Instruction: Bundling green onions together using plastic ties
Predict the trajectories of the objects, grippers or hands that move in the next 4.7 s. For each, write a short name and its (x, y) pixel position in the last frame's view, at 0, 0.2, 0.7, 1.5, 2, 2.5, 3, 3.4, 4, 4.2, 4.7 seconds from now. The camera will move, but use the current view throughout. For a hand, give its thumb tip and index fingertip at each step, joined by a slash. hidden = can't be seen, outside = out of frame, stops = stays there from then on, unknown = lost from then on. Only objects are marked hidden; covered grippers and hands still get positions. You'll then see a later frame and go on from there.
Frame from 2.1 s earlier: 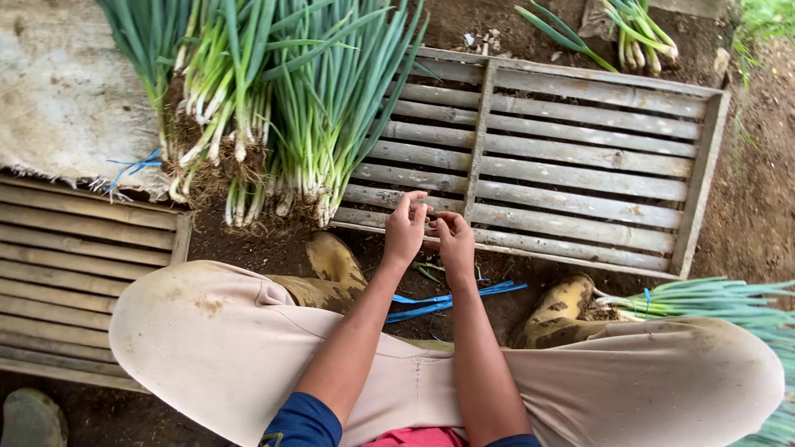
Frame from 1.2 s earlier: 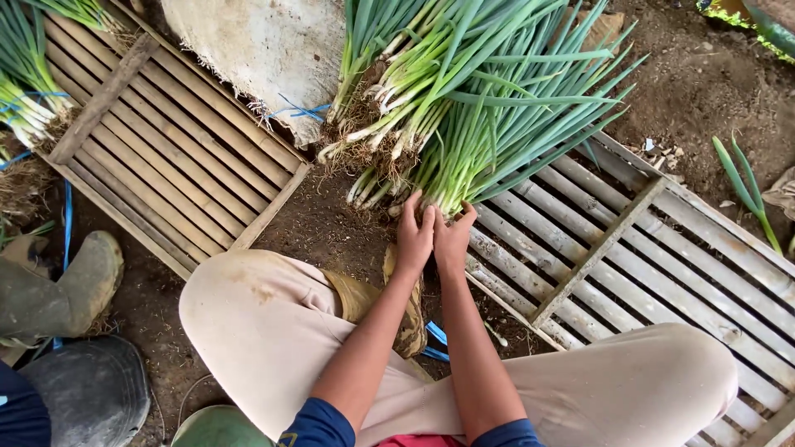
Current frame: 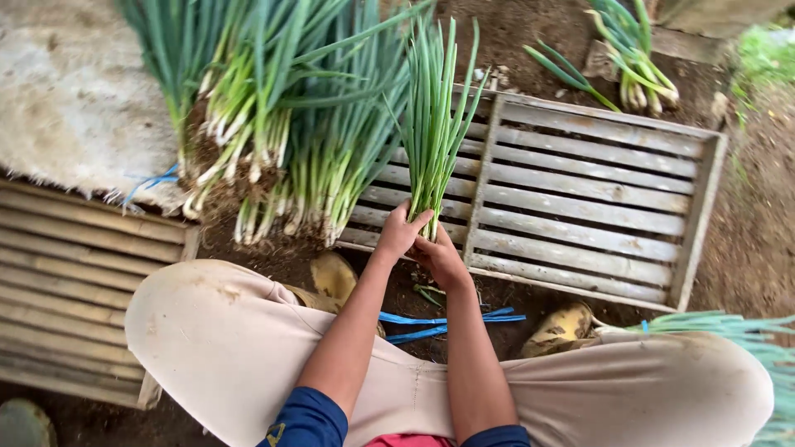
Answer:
bunch of thin green onions: (432, 143) (472, 155) (527, 188) (565, 221) (532, 203) (535, 197) (534, 192) (542, 188) (546, 188) (540, 195) (540, 195)
left hand: (437, 209)/(427, 202) (469, 222)/(455, 213) (520, 246)/(517, 234) (547, 270)/(545, 258) (496, 263)/(495, 255) (504, 258)/(499, 252) (492, 258)/(497, 248) (493, 273)/(508, 246) (445, 255)/(450, 249) (404, 236)/(409, 229) (239, 163)/(235, 157)
right hand: (410, 233)/(417, 217) (443, 240)/(455, 227) (521, 269)/(525, 256) (531, 283)/(546, 274) (515, 273)/(528, 262) (514, 278)/(529, 265) (507, 271)/(519, 261) (505, 265)/(516, 254) (492, 262)/(516, 249) (454, 232)/(458, 215) (304, 183)/(301, 163)

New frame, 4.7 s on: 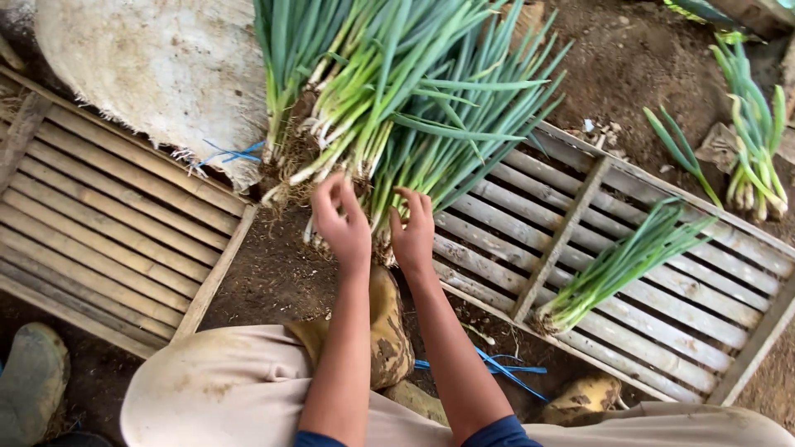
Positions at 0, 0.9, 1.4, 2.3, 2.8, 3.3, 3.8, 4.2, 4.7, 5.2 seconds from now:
green onion clump with soil root ball: (363, 62) (367, 47) (389, 45) (578, 217) (555, 210) (524, 161) (519, 172) stops
thick two-stalk green onion: hidden hidden hidden hidden hidden hidden hidden (412, 148) (449, 166) (424, 160)
left hand: (345, 182)/(342, 173) (381, 130)/(345, 123) (388, 146)/(358, 127) (537, 271)/(523, 256) (558, 291)/(547, 252) (478, 236)/(475, 217) (369, 177)/(358, 162) (347, 188)/(342, 173) (353, 203)/(343, 190) (385, 199)/(389, 195)
right hand: (392, 207)/(397, 187) (393, 202)/(394, 181) (411, 155)/(416, 131) (545, 300)/(555, 279) (521, 301)/(519, 284) (463, 240)/(483, 231) (371, 198)/(380, 186) (348, 200)/(366, 183) (412, 215)/(411, 202) (388, 202)/(387, 213)

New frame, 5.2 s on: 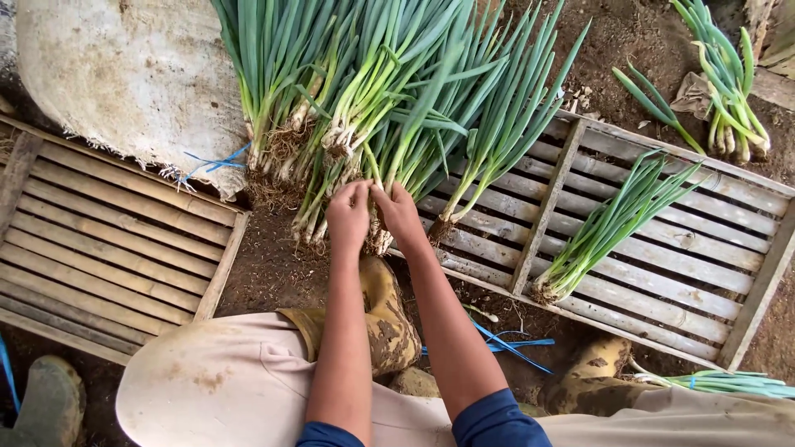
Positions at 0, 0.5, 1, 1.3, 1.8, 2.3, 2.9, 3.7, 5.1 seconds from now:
bunch of thin green onions: (601, 231) (601, 231) (601, 231) (601, 231) (601, 231) (604, 229) (608, 236) (615, 243) (615, 243)
thick two-stalk green onion: (400, 143) (457, 147) (723, 221) (727, 239) (656, 257) (605, 241) (597, 253) stops
leafy green onion clump with white stems: (379, 77) (380, 51) (453, 87) stops
blue plastic tie: hidden hidden hidden hidden hidden hidden (520, 350) (516, 331) (587, 315)
left hand: (368, 185)/(371, 182) (311, 115)/(345, 120) (345, 105)/(347, 104) (547, 219)/(544, 220) (576, 280)/(573, 263) (566, 297)/(567, 279) (551, 290)/(549, 288) (532, 304)/(535, 293) (581, 303)/(579, 306)
right hand: (371, 188)/(372, 199) (461, 213)/(470, 233) (730, 284)/(717, 297) (742, 301)/(729, 309) (611, 306)/(613, 295) (576, 290)/(588, 277) (580, 310)/(589, 309) (503, 339)/(507, 339) (581, 316)/(578, 312)

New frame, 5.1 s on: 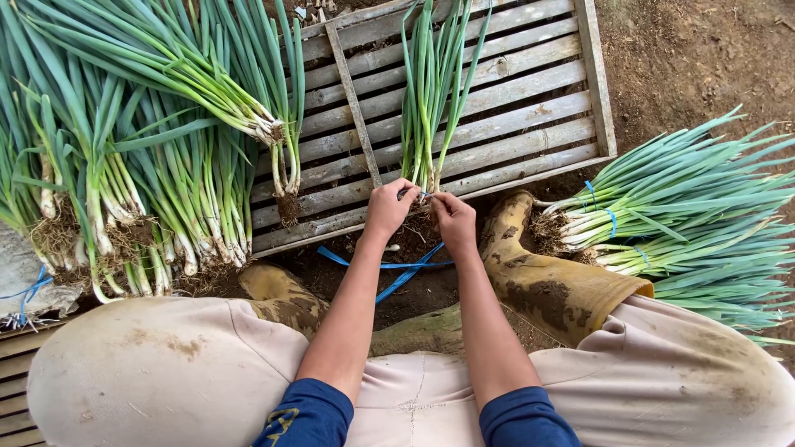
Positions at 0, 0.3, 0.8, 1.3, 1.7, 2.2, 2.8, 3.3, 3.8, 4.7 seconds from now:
blue plastic tie: (426, 196) (455, 184) (473, 154) (448, 130) (460, 118) hidden hidden (392, 149) (414, 153) (411, 163)
left hand: (415, 189)/(418, 193) (403, 164)/(404, 163) (404, 138)/(400, 138) (420, 127)/(414, 129) (408, 139)/(416, 134) (418, 138)/(427, 139) (429, 143)/(430, 144) (401, 146)/(402, 153) (409, 152)/(407, 160) (410, 164)/(410, 168)
right hand: (431, 199)/(427, 198) (479, 188)/(480, 189) (483, 167)/(479, 171) (459, 157)/(456, 160) (445, 161)/(440, 165) (430, 151)/(427, 158) (430, 149)/(427, 156) (449, 158)/(445, 162) (450, 154)/(445, 161) (424, 154)/(418, 164)

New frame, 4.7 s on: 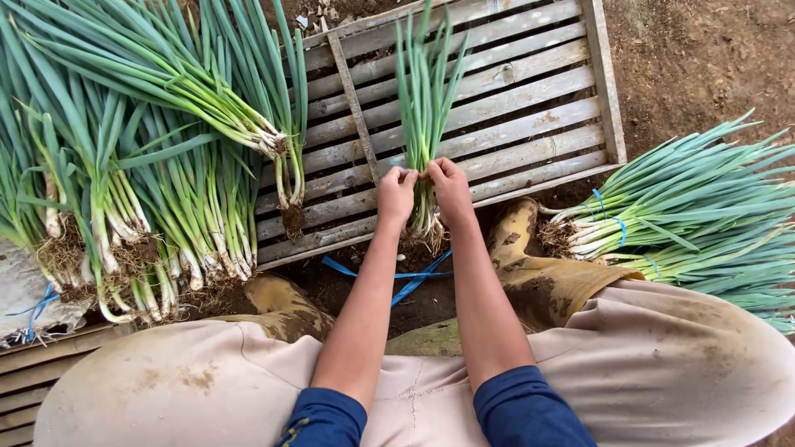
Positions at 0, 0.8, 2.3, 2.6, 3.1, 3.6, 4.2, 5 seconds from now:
bunch of thin green onions: (424, 130) (418, 139) (427, 139) (426, 139) (427, 139) (428, 138) (426, 143) (425, 148)
blue plastic tie: (417, 171) (428, 181) (426, 189) (424, 187) (427, 188) (430, 189) (427, 192) (424, 195)
left hand: (416, 171)/(415, 175) (407, 180)/(405, 184) (421, 176)/(430, 174) (419, 176)/(430, 177) (428, 180)/(430, 171) (405, 178)/(406, 174) (405, 180)/(411, 183) (406, 196)/(405, 193)
right hand: (430, 162)/(425, 173) (435, 185)/(446, 169) (427, 194)/(431, 190) (423, 192)/(424, 189) (425, 191)/(426, 188) (439, 189)/(441, 191) (450, 186)/(448, 189) (447, 186)/(449, 188)

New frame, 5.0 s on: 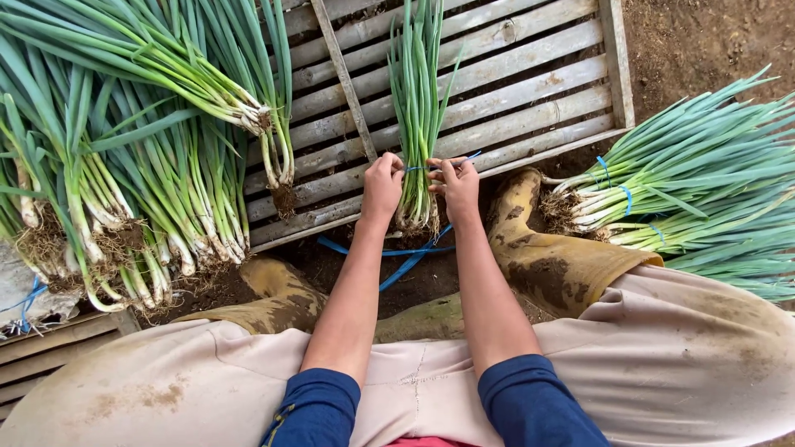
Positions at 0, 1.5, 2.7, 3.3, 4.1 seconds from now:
left hand: (400, 171)/(399, 168) (410, 168)/(396, 180) (423, 167)/(405, 181) stops
right hand: (443, 159)/(445, 161) (454, 155)/(453, 157) (453, 152)/(452, 157) (455, 157)/(456, 161) (434, 175)/(434, 165)

